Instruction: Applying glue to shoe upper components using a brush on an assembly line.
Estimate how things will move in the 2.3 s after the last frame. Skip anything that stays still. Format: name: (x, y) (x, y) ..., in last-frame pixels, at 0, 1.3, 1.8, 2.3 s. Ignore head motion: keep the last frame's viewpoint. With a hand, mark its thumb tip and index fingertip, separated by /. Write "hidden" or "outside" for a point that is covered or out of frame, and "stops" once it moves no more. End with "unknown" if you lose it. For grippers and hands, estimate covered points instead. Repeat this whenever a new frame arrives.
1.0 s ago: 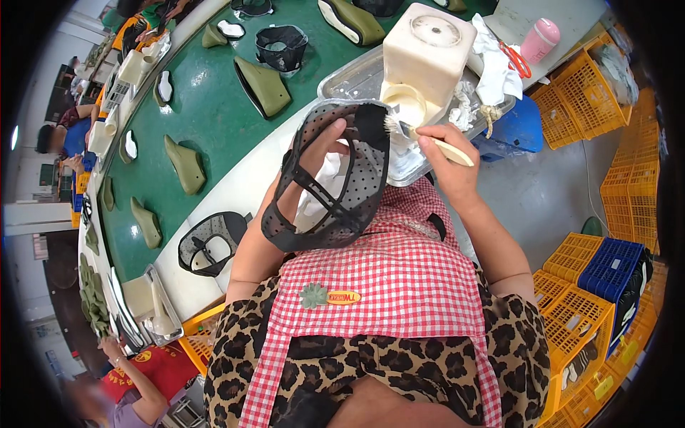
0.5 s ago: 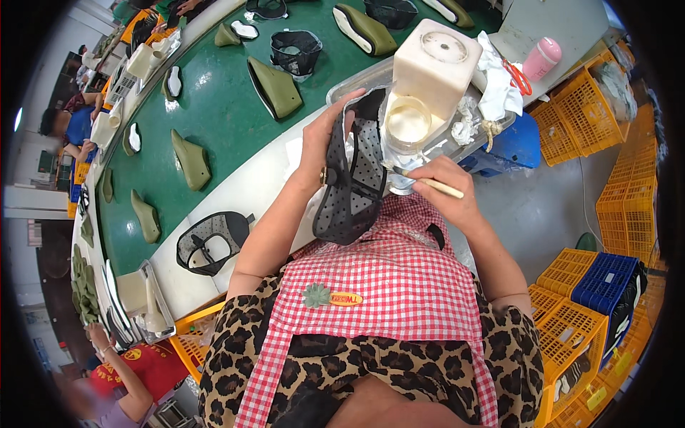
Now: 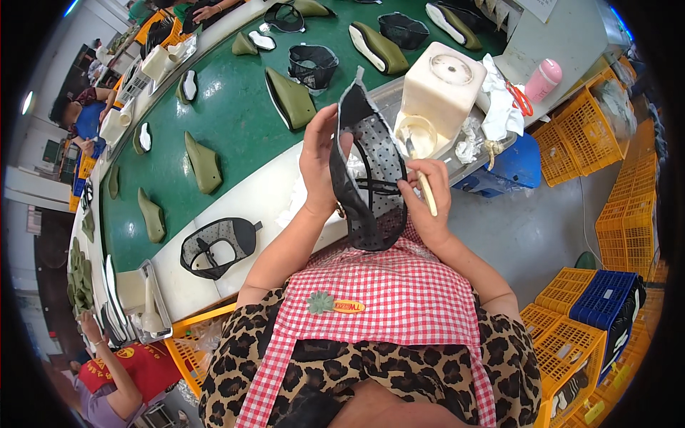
black dotted mesh shoe upper: (369, 171) (352, 156) (345, 154) (333, 145)
left hand: (341, 135)/(331, 108) (330, 136)/(360, 132) (306, 123)/(352, 130) (296, 128)/(342, 125)

